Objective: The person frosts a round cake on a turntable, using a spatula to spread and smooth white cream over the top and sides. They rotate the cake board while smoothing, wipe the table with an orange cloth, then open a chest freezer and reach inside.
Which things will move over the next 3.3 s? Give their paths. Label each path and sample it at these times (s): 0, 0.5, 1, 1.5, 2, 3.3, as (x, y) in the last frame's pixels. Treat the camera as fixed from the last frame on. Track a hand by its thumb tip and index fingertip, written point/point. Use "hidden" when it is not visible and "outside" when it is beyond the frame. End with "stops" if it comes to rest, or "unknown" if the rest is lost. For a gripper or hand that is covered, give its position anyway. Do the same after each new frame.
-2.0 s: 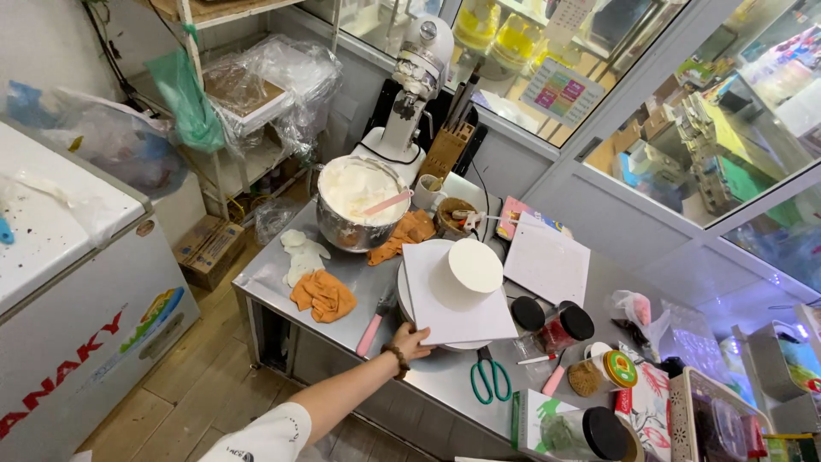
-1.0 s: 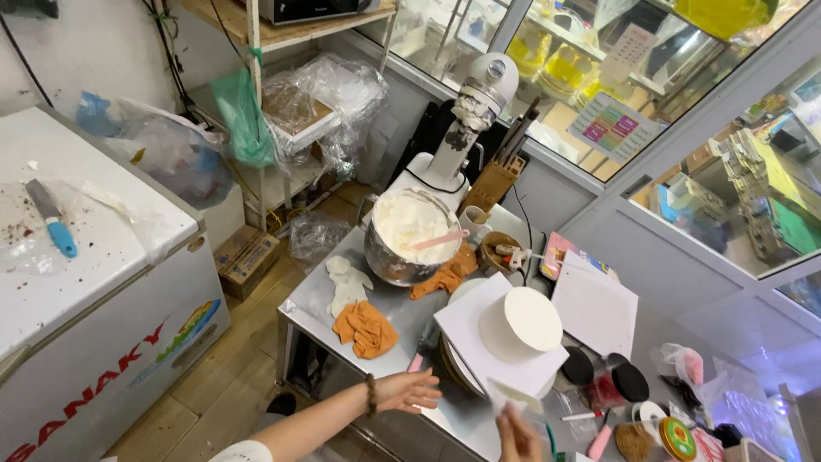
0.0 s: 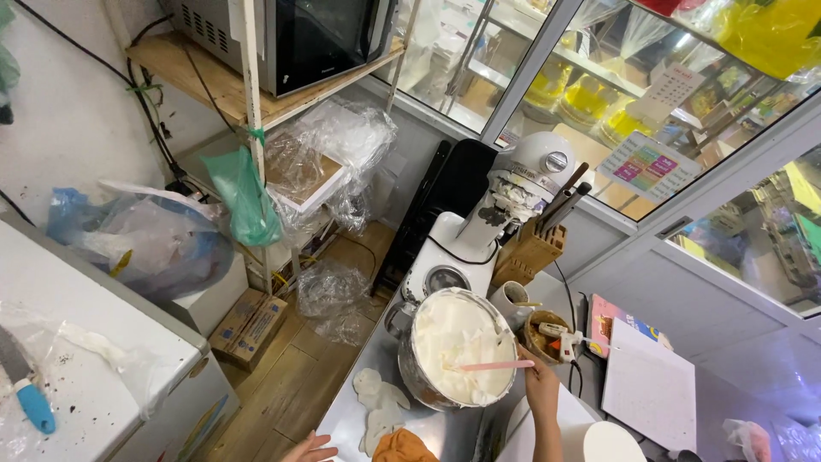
clear plastic scraper sheet: (572, 350) (596, 343) (478, 383) (445, 426) (485, 423) outside
orange cloth: (404, 448) (404, 448) (404, 448) (404, 448) (404, 448) (423, 454)
left hand: (316, 422)/(334, 437) (316, 415)/(332, 427) (340, 410)/(352, 423) (345, 420)/(354, 434) (355, 428)/(364, 443) (437, 433)/(431, 428)
right hand: (526, 359)/(523, 346) (580, 355)/(592, 347) (484, 408)/(484, 411) (453, 441)/(450, 443) (473, 451)/(486, 426) outside

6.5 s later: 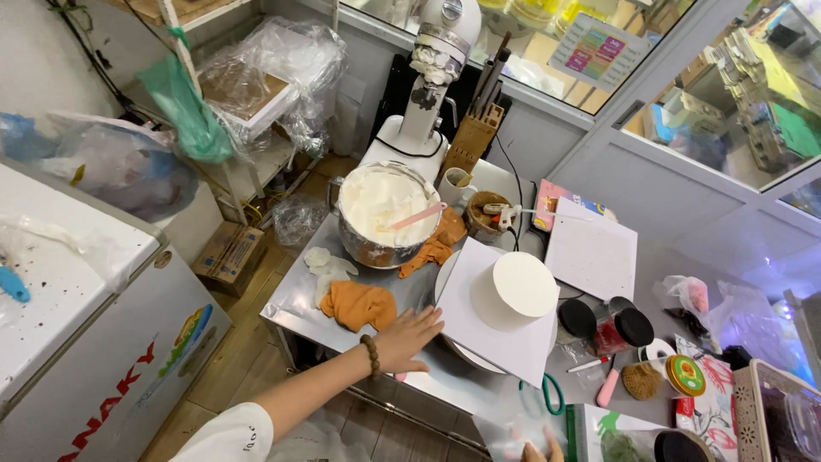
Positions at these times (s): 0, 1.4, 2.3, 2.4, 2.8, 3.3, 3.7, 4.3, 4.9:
clear plastic scraper sheet: (516, 434) (601, 333) (523, 279) (521, 277) (550, 277) (542, 272) (524, 271) (531, 276) (554, 278)
left hand: (425, 367)/(438, 318) (435, 312)/(439, 327) (408, 317)/(414, 313) (410, 318)/(415, 316) (404, 316)/(415, 310) (399, 316)/(414, 309) (408, 322)/(422, 328) (410, 322)/(425, 331) (404, 320)/(418, 325)
right hand: (532, 438)/(539, 423) (618, 349)/(627, 340) (534, 275)/(533, 268) (533, 271)/(531, 265) (571, 270)/(573, 265) (560, 269)/(563, 261) (540, 262)/(543, 256) (546, 268)/(550, 262) (569, 276)/(573, 267)

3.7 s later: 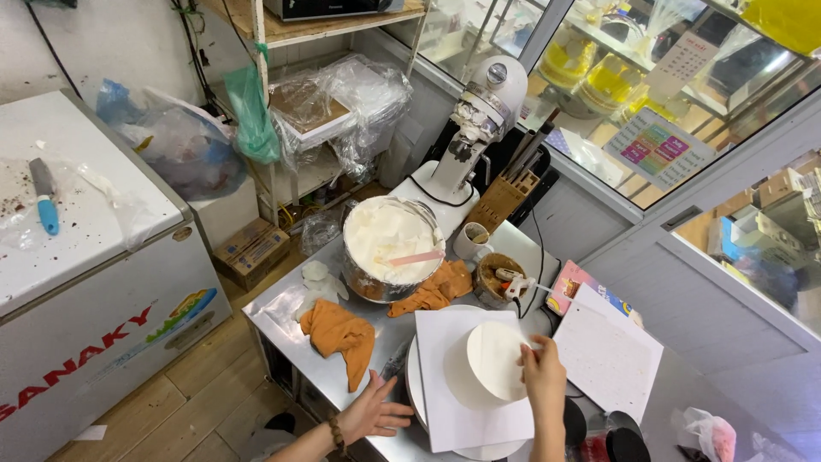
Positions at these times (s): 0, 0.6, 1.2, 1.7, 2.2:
clear plastic scraper sheet: (505, 352) (511, 359) (535, 369) (533, 369) (530, 358)
left hand: (373, 368)/(390, 379) (374, 368)/(391, 383) (369, 364)/(387, 375) (363, 355)/(386, 359) (371, 359)/(391, 370)
right hand: (525, 347)/(531, 341) (528, 356)/(536, 350) (551, 372)/(559, 364) (552, 369)/(562, 362) (552, 362)/(562, 357)

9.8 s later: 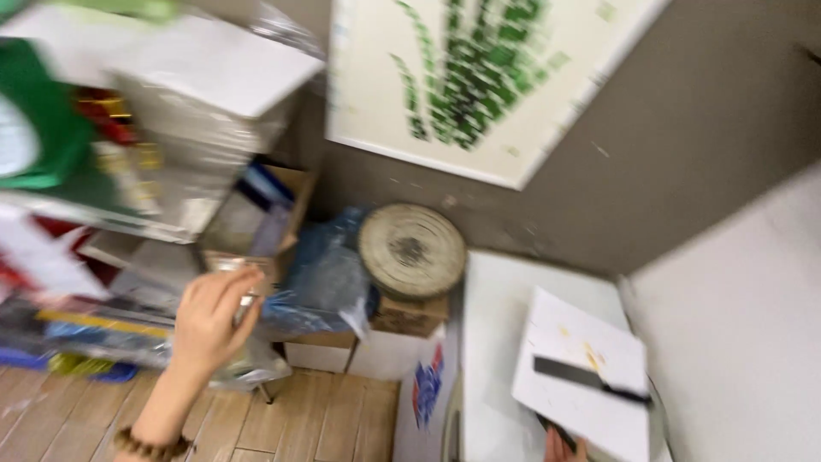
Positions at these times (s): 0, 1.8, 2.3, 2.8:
white chest freezer lid: (526, 321) (554, 357) (718, 341) (718, 341)
left hand: (258, 300)/(256, 277) outside outside outside

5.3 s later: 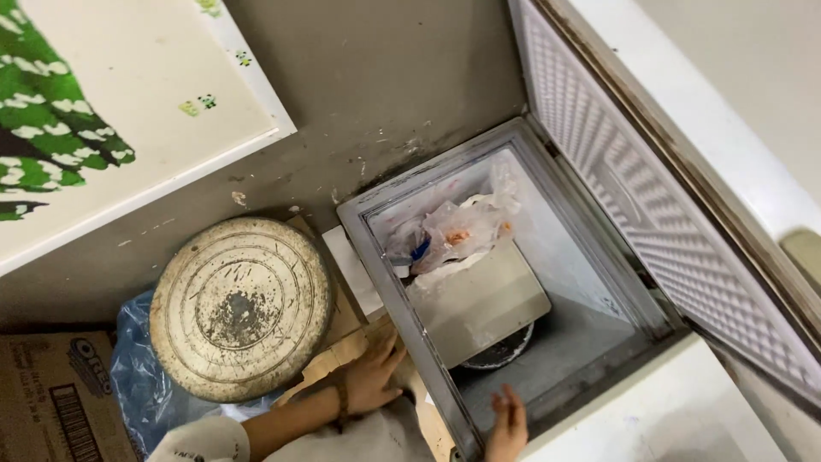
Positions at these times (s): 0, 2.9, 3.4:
beige rectangular tray: (477, 303) (487, 320) (524, 372)
right hand: (505, 400)/(506, 389) (476, 373)/(475, 369) unknown

